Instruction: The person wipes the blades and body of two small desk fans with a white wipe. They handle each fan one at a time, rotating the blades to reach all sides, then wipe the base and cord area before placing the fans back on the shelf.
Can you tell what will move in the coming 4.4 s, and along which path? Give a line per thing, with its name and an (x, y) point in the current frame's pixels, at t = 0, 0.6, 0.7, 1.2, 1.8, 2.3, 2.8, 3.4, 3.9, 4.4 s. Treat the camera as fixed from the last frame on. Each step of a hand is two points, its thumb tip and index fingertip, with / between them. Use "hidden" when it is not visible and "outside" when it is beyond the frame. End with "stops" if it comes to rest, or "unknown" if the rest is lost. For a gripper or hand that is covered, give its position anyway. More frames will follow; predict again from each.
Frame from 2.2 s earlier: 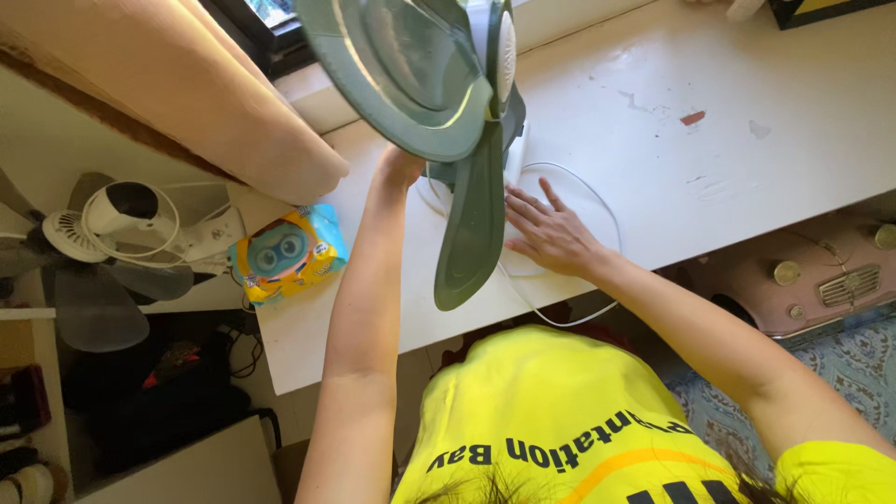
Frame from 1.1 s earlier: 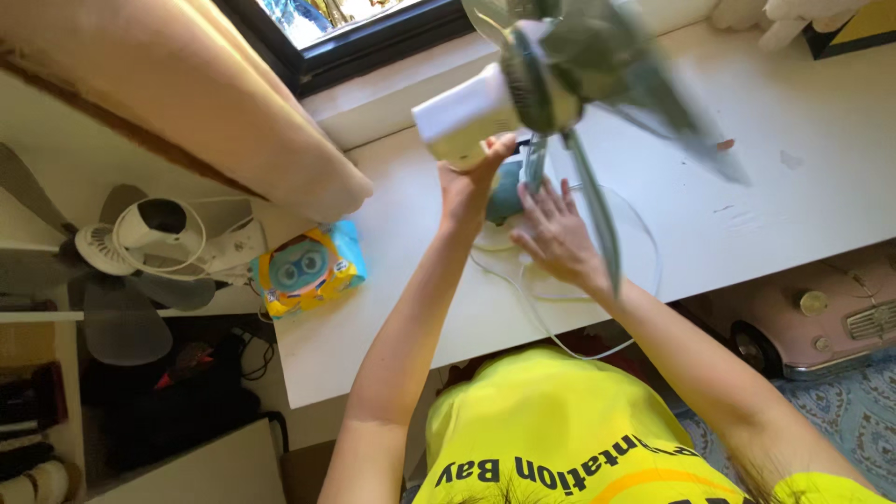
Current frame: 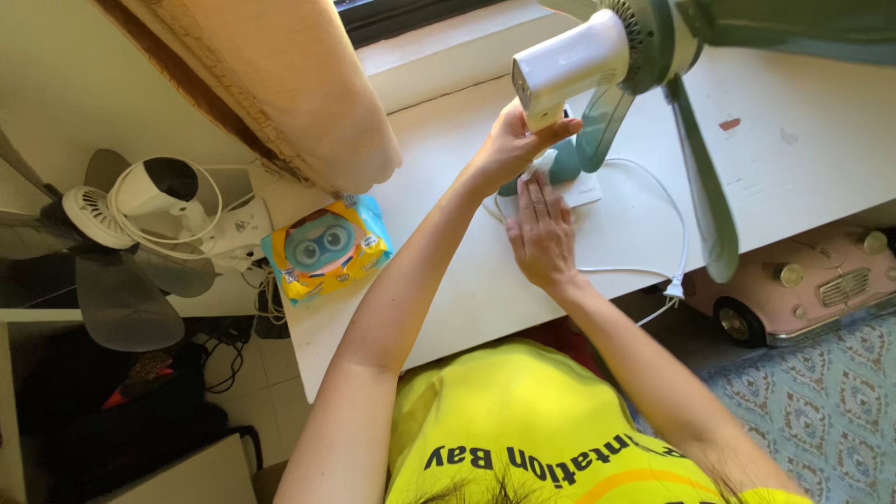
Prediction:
green and white desk fan: (605, 77) (603, 76) (607, 72) (612, 75) (614, 57) (607, 57) (609, 65) (600, 87) (598, 89) (597, 82)
white wipe: (539, 168) (536, 172) (535, 173) (533, 176) hidden hidden hidden hidden hidden (529, 234)
left hand: (572, 125)/(561, 119) (575, 124)/(564, 120) (577, 123)/(565, 120) (585, 125)/(576, 121) (589, 118)/(573, 111) (589, 111)/(575, 109) (581, 117)/(567, 120) (576, 126)/(563, 125) (578, 124)/(563, 127) (579, 132)/(566, 113)
right hand: (512, 222)/(525, 182) (471, 187)/(483, 179) (491, 196)/(497, 174) (546, 211)/(530, 180) (521, 190)/(519, 174) (510, 178)/(512, 143) (527, 185)/(566, 127) (496, 234)/(497, 197) (471, 234)/(490, 191) (516, 243)/(537, 206)

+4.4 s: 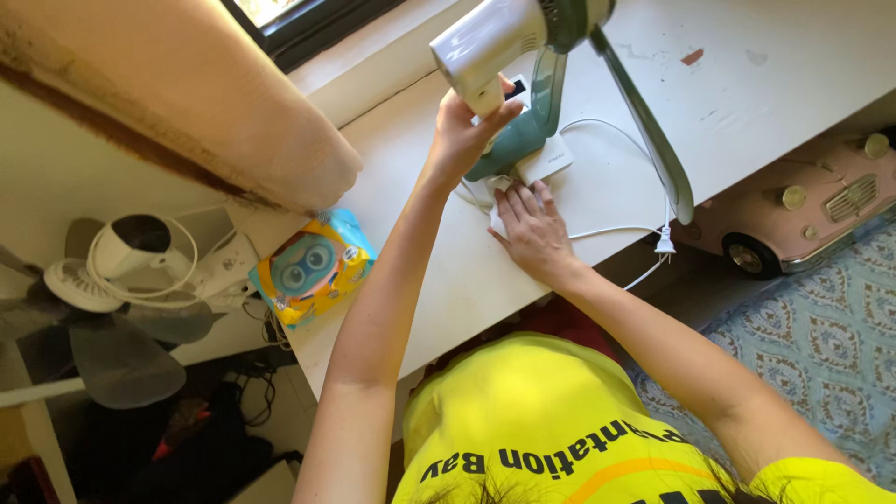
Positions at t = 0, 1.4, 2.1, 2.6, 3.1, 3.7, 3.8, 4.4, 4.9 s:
green and white desk fan: (521, 56) (533, 81) (547, 47) (568, 44) (549, 52) (539, 58) (545, 48) (557, 20) (557, 20)
white wipe: (500, 217) (624, 40) (558, 54) (535, 53) (523, 67) (603, 95) (595, 123) (460, 129) (487, 113)
white power cord with plug: (613, 228) (613, 228) (613, 228) (613, 228) (613, 228) (613, 228) (613, 228) (553, 232) (540, 229)
left hand: (516, 108)/(501, 92) (484, 52)/(472, 63) (461, 74)/(448, 85) (462, 94)/(449, 103) (461, 111)/(447, 117) (538, 143)/(526, 142) (534, 145)/(525, 144) (499, 155)/(487, 156) (480, 102)/(463, 95)
right hand: (490, 229)/(501, 189) (635, 45)/(612, 44) (565, 48)/(541, 64) (541, 50)/(508, 64) (533, 68)/(510, 85) (605, 97)/(588, 115) (616, 117)/(593, 135) (488, 133)/(468, 133) (483, 112)/(464, 118)

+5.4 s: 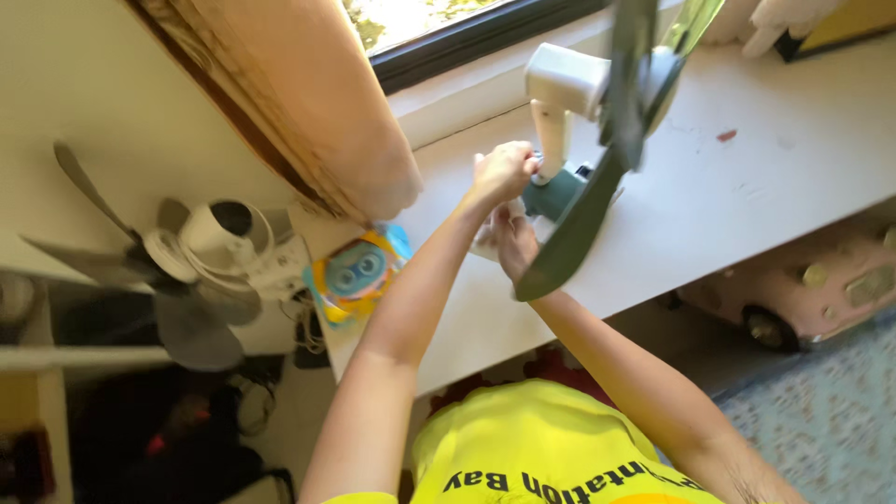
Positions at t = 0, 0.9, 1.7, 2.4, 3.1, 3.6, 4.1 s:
white wipe: (490, 235) (481, 189) (446, 244) (477, 204) (453, 218) (449, 239) (456, 235)
white power cord with plug: (532, 161) (523, 164) (483, 159) (513, 132) (490, 145) (481, 156) (495, 163)
left hand: (537, 163)/(532, 168) (517, 137)/(515, 164) (482, 92)/(501, 110) (494, 139)/(509, 154) (479, 81)/(502, 99) (471, 83)/(496, 102) (485, 119)/(501, 137)
right hand: (500, 213)/(493, 221) (494, 175)/(487, 181) (465, 216)/(460, 233) (492, 185)/(485, 182) (471, 194)/(462, 204) (465, 209)/(461, 224) (472, 214)/(463, 221)

